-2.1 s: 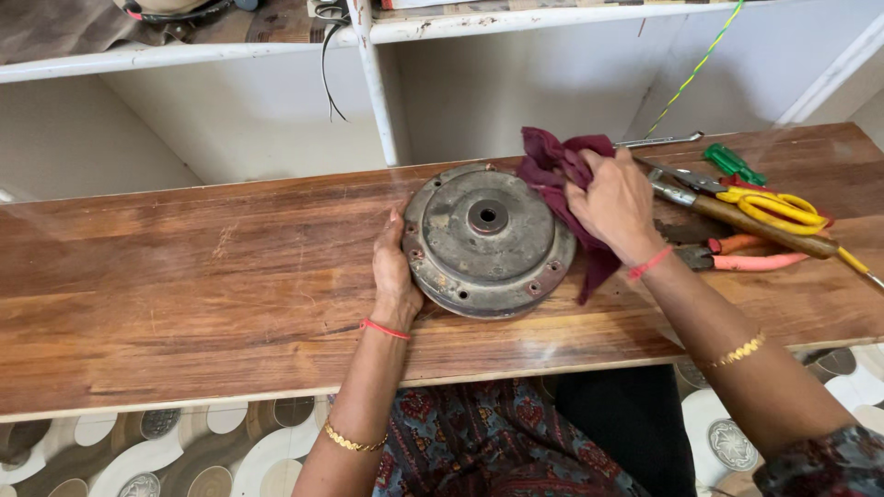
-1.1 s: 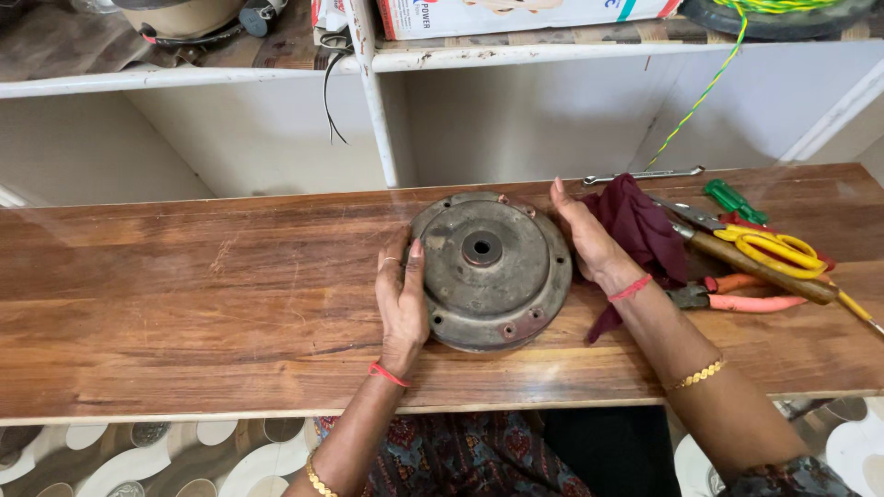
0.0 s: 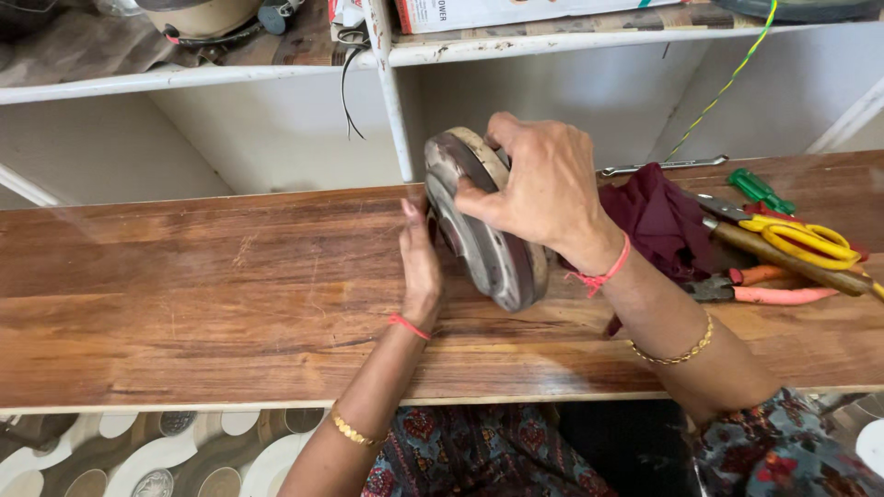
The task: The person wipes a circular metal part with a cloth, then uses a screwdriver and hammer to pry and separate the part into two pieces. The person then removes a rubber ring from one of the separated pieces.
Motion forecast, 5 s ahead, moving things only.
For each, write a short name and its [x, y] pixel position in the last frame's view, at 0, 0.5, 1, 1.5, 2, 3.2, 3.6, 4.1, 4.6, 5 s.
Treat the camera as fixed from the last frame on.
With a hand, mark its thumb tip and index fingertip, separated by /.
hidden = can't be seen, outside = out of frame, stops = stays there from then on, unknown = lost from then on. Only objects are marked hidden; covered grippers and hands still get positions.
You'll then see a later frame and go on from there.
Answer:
round metal motor housing: [483, 224] [440, 263] [460, 266] [476, 261] [474, 257] [476, 262] [469, 269] [483, 257] [478, 250] [479, 250]
maroon cloth: [658, 228] [658, 228] [658, 228] [658, 228] [601, 236] [557, 243] [545, 262] [570, 216] [586, 235] [590, 221]
left hand: [408, 209]/[407, 194] [390, 186]/[412, 187] [399, 234]/[417, 221] [407, 220]/[419, 204] [422, 205]/[417, 199] [457, 194]/[436, 194] [453, 203]/[439, 195] [454, 196]/[432, 191] [447, 190]/[433, 194] [444, 194]/[429, 198]
right hand: [459, 180]/[498, 160] [435, 340]/[421, 220] [433, 352]/[433, 240] [515, 202]/[525, 192] [604, 224]/[612, 176] [532, 290]/[538, 252] [507, 327]/[521, 283] [555, 228]/[556, 197] [556, 267]/[577, 235] [539, 204]/[542, 186]

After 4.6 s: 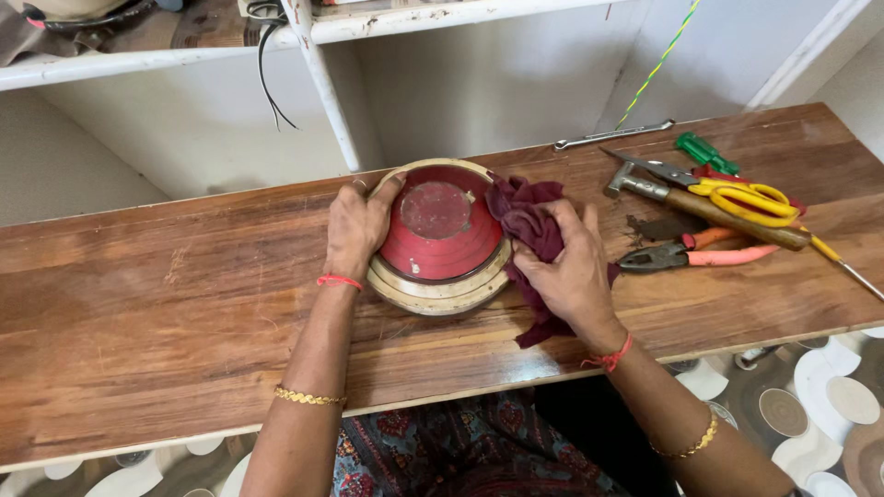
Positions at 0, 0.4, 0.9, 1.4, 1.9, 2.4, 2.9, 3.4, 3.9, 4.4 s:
maroon cloth: [535, 237] [539, 200] [541, 225] [546, 243] [542, 220] [607, 237] [533, 208] [538, 236] [510, 191] [525, 218]
left hand: [397, 175]/[384, 180] [394, 180]/[380, 185] [394, 181]/[379, 188] [388, 178]/[371, 190] [380, 180]/[369, 189] [385, 200]/[344, 195] [454, 217]/[415, 166] [449, 204]/[405, 164] [448, 208]/[407, 168] [447, 214]/[409, 173]
right hand: [521, 248]/[540, 211] [498, 181]/[500, 161] [516, 207]/[529, 182] [529, 233]/[547, 203] [518, 195]/[534, 168] [595, 191]/[602, 172] [492, 190]/[488, 168] [525, 234]/[530, 201] [474, 170]/[474, 145] [500, 194]/[503, 171]

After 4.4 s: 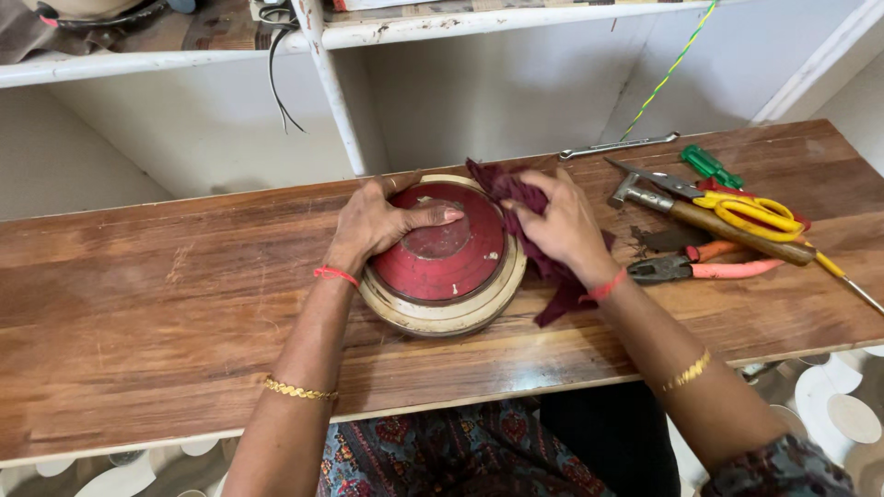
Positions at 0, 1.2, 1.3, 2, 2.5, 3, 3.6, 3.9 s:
round metal motor housing: [442, 254] [443, 271] [440, 273] [449, 277] [459, 293] [443, 283] [446, 281] [452, 274]
maroon cloth: [532, 228] [523, 266] [520, 266] [448, 188] [517, 235] [548, 304] [554, 328] [594, 280]
left hand: [453, 222]/[416, 180] [443, 233]/[395, 211] [440, 236]/[398, 211] [442, 241]/[411, 216] [449, 253]/[400, 233] [428, 249]/[364, 241] [409, 245]/[375, 266] [359, 249]/[370, 250]
right hand: [507, 203]/[510, 180] [522, 256]/[526, 222] [523, 255]/[524, 223] [440, 189]/[443, 162] [500, 214]/[509, 189] [532, 296]/[537, 260] [548, 274]/[557, 235] [550, 226]/[568, 176]

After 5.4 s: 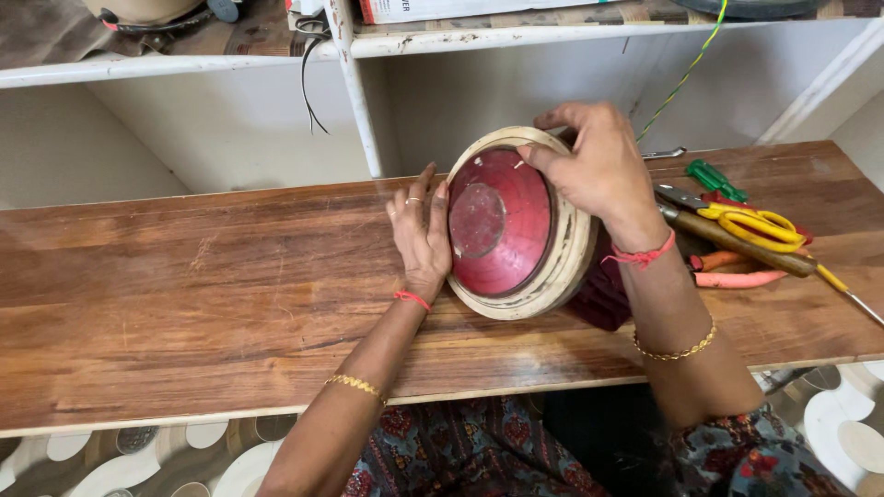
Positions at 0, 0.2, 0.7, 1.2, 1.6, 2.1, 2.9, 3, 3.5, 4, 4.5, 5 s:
round metal motor housing: [517, 224] [499, 238] [449, 254] [428, 242] [479, 246] [470, 253] [463, 255] [462, 255] [464, 253] [464, 255] [465, 255] [448, 253]
wooden-handled hammer: [725, 239] [725, 239] [725, 239] [725, 239] [725, 239] [725, 239] [720, 239] [716, 245] [726, 249] [651, 232] [629, 261] [629, 261]
left hand: [441, 190]/[433, 171] [436, 204]/[417, 189] [389, 205]/[395, 182] [372, 213]/[430, 185] [396, 199]/[421, 186] [403, 215]/[422, 210] [398, 210]/[419, 197] [396, 213]/[417, 198] [397, 212]/[417, 197] [398, 214]/[418, 198] [397, 218]/[419, 195] [377, 208]/[380, 205]
right hand: [529, 152]/[545, 128] [486, 165]/[502, 131] [435, 231]/[427, 150] [428, 315]/[442, 160] [404, 315]/[399, 204] [538, 245]/[549, 200] [686, 226]/[692, 196] [678, 237]/[685, 208] [675, 215]/[680, 205] [603, 207]/[617, 192] [516, 235]/[530, 209] [494, 217]/[491, 216]

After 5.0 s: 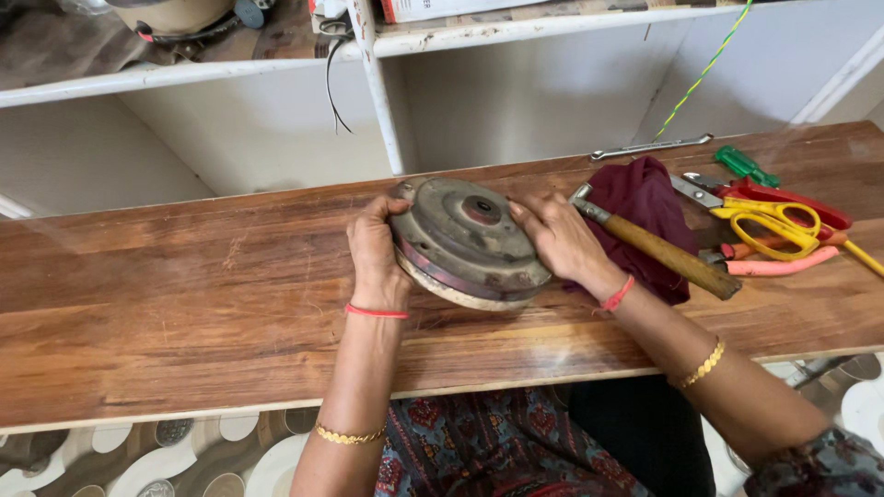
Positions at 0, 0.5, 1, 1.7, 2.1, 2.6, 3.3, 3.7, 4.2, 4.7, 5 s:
maroon cloth: [638, 218] [638, 218] [638, 218] [638, 218] [625, 200] [619, 234] stops
green-handled screwdriver with yellow shaft: [754, 173] [754, 173] [754, 173] [754, 173] [754, 173] [754, 173] [791, 197] [860, 148] [485, 263] [336, 272] [371, 248]
left hand: [397, 199]/[400, 197] [394, 204]/[403, 182] [403, 225]/[383, 199] [386, 254]/[373, 231] [385, 245]/[372, 229] [387, 242]/[378, 227] [385, 247]/[370, 236] [455, 267]/[426, 236] [445, 323]/[411, 265] [328, 313]/[335, 291] [396, 284]/[387, 253]
right hand: [515, 204]/[511, 203] [517, 206]/[499, 218] [504, 196]/[499, 193] [689, 182]/[696, 177] [581, 256]/[627, 206] [655, 204]/[671, 188] [772, 179]/[774, 171] [797, 122]/[798, 114] [448, 328]/[431, 311] [461, 232]/[464, 178] [456, 198]/[459, 168]

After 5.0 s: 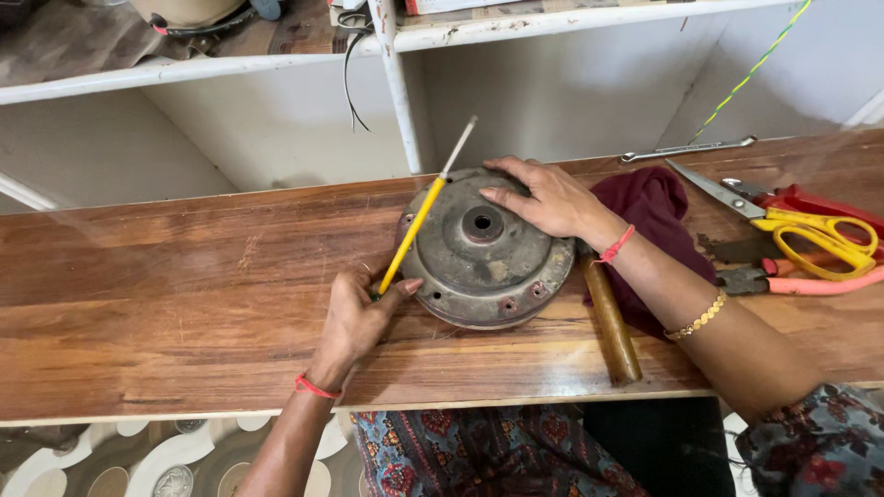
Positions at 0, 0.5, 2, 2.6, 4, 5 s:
round metal motor housing: [488, 247] [531, 233] stops
green-handled screwdriver with yellow shaft: [403, 248] [452, 261] [306, 296] [323, 264] [387, 346] [394, 385]
left hand: [420, 280]/[411, 248] [454, 276]/[443, 257] [308, 303]/[365, 269] [316, 284]/[336, 276] [345, 376]/[397, 327] [363, 418]/[392, 363]
right hand: [485, 193]/[487, 161] [539, 185]/[538, 156] [545, 183]/[544, 158] [547, 182]/[546, 159] [555, 176]/[551, 159] [554, 179]/[552, 159]

